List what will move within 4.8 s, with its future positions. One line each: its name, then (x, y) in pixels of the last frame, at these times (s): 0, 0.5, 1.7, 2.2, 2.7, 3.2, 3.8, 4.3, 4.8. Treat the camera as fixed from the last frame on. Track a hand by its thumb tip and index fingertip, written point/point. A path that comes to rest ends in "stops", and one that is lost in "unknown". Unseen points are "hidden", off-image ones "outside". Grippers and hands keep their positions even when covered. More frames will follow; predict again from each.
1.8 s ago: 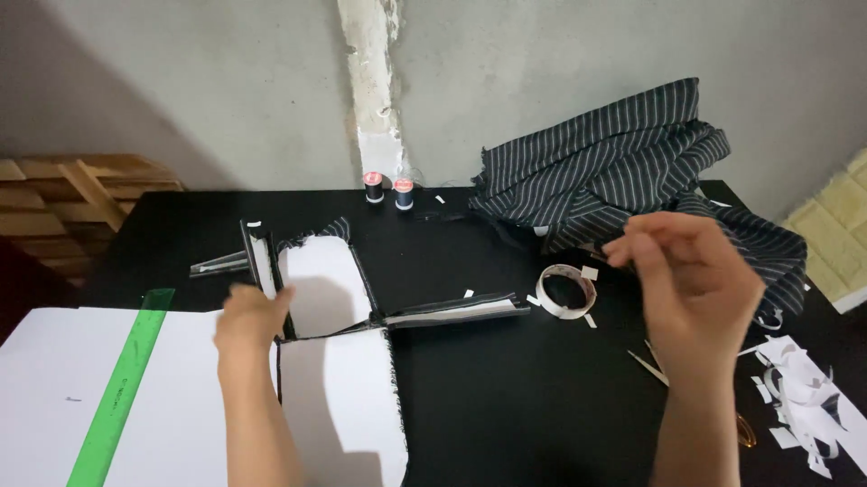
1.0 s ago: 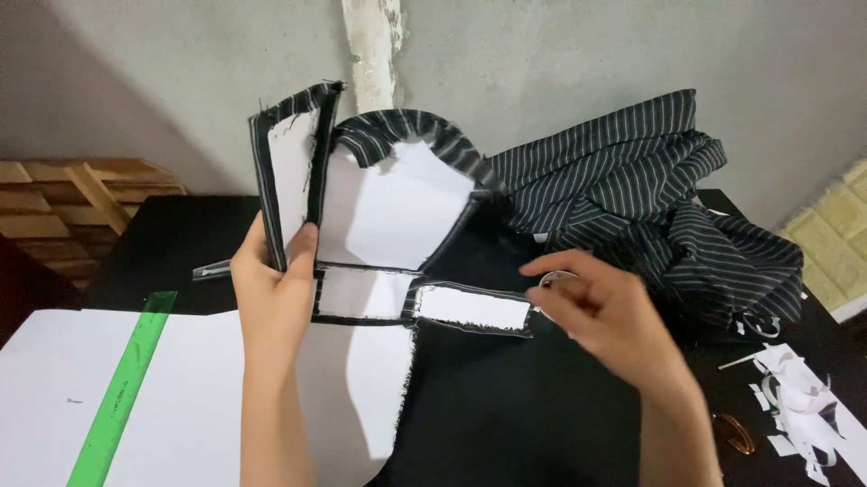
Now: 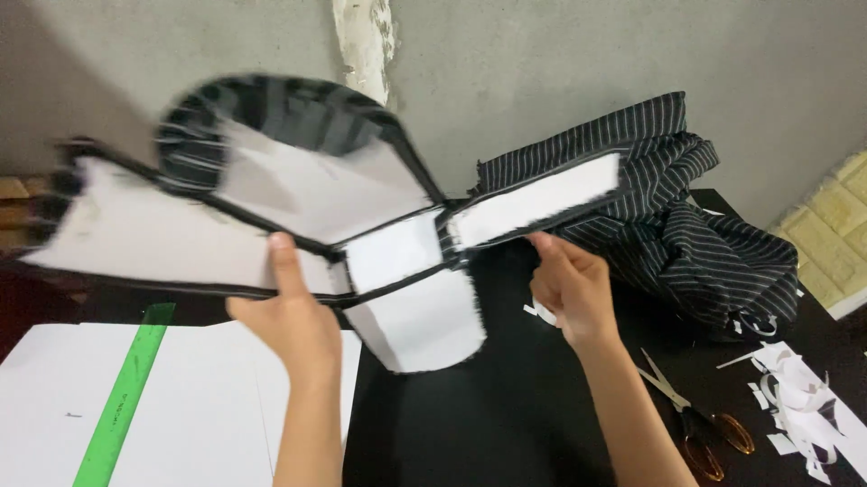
pinstriped fabric pouch piece with white paper lining: (345, 237) (511, 264) (450, 337) (457, 294) (464, 272) (460, 278) (538, 271) (516, 339) (556, 319)
left hand: (284, 243)/(252, 240) (456, 312)/(441, 217) (474, 291)/(435, 231) (484, 312)/(449, 205) (498, 335)/(475, 217) (488, 302)/(436, 195) (474, 280)/(507, 233) (500, 302)/(527, 269) (494, 299)/(522, 283)
right hand: (541, 247)/(529, 242) (571, 252)/(585, 289) (499, 338)/(493, 335) (528, 290)/(528, 272) (525, 294)/(527, 279) (521, 277)/(519, 283) (536, 285)/(580, 339) (544, 286)/(542, 307) (529, 304)/(596, 361)

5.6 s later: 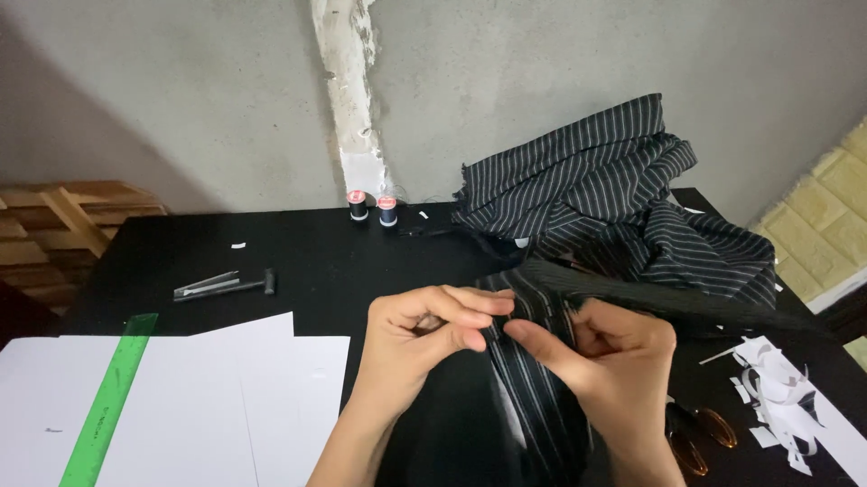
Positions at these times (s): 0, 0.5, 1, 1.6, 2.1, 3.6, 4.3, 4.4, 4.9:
pinstriped fabric pouch piece with white paper lining: (542, 345) (567, 305) (551, 306) (562, 291) (508, 354) (525, 402) (379, 230) (364, 216) (434, 234)
left hand: (484, 328)/(486, 321) (488, 323)/(516, 281) (472, 310)/(459, 248) (471, 311)/(468, 245) (488, 306)/(500, 286) (476, 323)/(521, 319) (235, 242)/(275, 224) (229, 245)/(265, 229) (318, 255)/(349, 263)
right hand: (514, 324)/(596, 370) (524, 313)/(606, 380) (516, 318)/(595, 386) (514, 308)/(587, 375) (521, 305)/(514, 301) (523, 326)/(510, 295) (641, 224)/(595, 221) (635, 229)/(600, 221) (510, 291)/(500, 267)

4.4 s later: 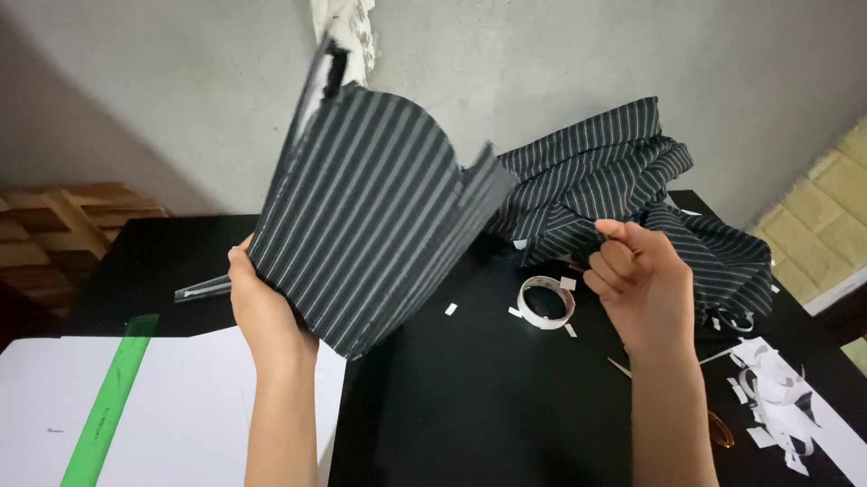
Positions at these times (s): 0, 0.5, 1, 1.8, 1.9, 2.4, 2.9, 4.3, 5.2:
pinstriped fabric pouch piece with white paper lining: (366, 216) (434, 235) (441, 231) (529, 254) (522, 252) (513, 270) (524, 280) (578, 249) (477, 256)
left hand: (233, 244)/(269, 229) (320, 255)/(350, 263) (334, 264)/(366, 259) (488, 298)/(483, 264) (486, 297)/(484, 269) (479, 293)/(478, 264) (491, 297)/(488, 263) (518, 333)/(514, 269) (364, 243)/(370, 239)
right hand: (633, 229)/(598, 221) (510, 290)/(500, 267) (509, 272)/(504, 273) (512, 287)/(507, 278) (506, 285)/(501, 283) (497, 300)/(503, 303) (507, 290)/(505, 290) (589, 268)/(569, 259) (519, 337)/(518, 321)

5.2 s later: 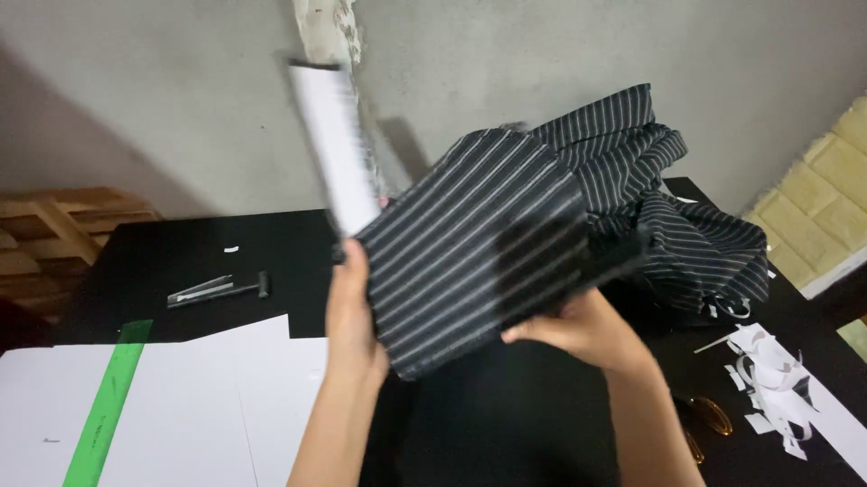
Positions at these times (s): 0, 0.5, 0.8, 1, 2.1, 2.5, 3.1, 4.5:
pinstriped fabric pouch piece with white paper lining: (467, 250) (418, 243) (529, 302) (528, 304) (530, 342) (523, 349) (475, 340) (333, 283)
left hand: (352, 240)/(360, 236) (388, 290)/(371, 210) (469, 331)/(491, 262) (437, 306)/(455, 237) (395, 277)/(425, 227) (392, 262)/(423, 242) (376, 273)/(387, 260) (214, 285)/(205, 271)
right hand: (513, 330)/(511, 315) (580, 257)/(553, 246) (550, 280)/(598, 309) (540, 300)/(588, 315) (419, 385)/(459, 346) (459, 335)/(471, 308) (572, 257)/(561, 231) (496, 351)/(493, 308)

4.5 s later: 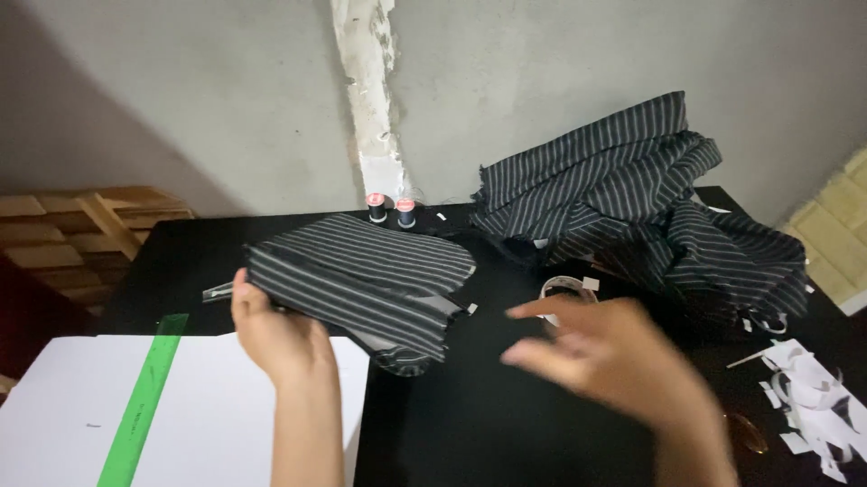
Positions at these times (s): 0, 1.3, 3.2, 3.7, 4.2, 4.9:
pinstriped fabric pouch piece with white paper lining: (363, 284) (432, 284) (497, 425) (497, 425) (497, 425) (447, 372)
left hand: (252, 283)/(243, 269) (317, 259)/(317, 243) unknown
right hand: (526, 357)/(524, 313) (457, 340)/(459, 321) (537, 323)/(527, 317) (544, 327)/(534, 322) (570, 317)/(557, 320) (568, 314)/(555, 293)

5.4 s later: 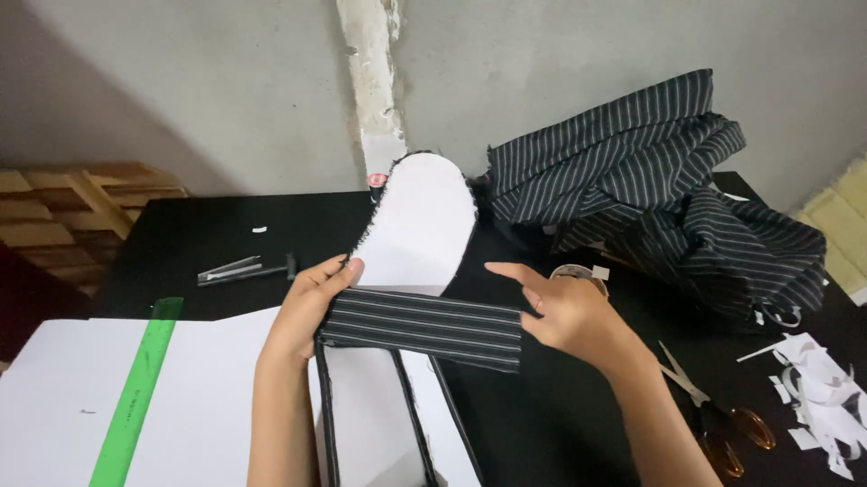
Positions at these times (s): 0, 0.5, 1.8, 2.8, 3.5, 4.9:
pinstriped fabric pouch piece with white paper lining: (413, 325) (467, 332) (462, 362) (471, 385) stops
left hand: (353, 266)/(363, 259) (403, 280)/(426, 281) (438, 335)/(443, 291) (460, 307)/(470, 300) (457, 315)/(470, 302) (447, 316)/(446, 306)
right hand: (521, 308)/(496, 266) (531, 323)/(518, 286) (567, 287)/(565, 270) (473, 310)/(469, 315) (474, 312)/(469, 309) (480, 303)/(478, 301)

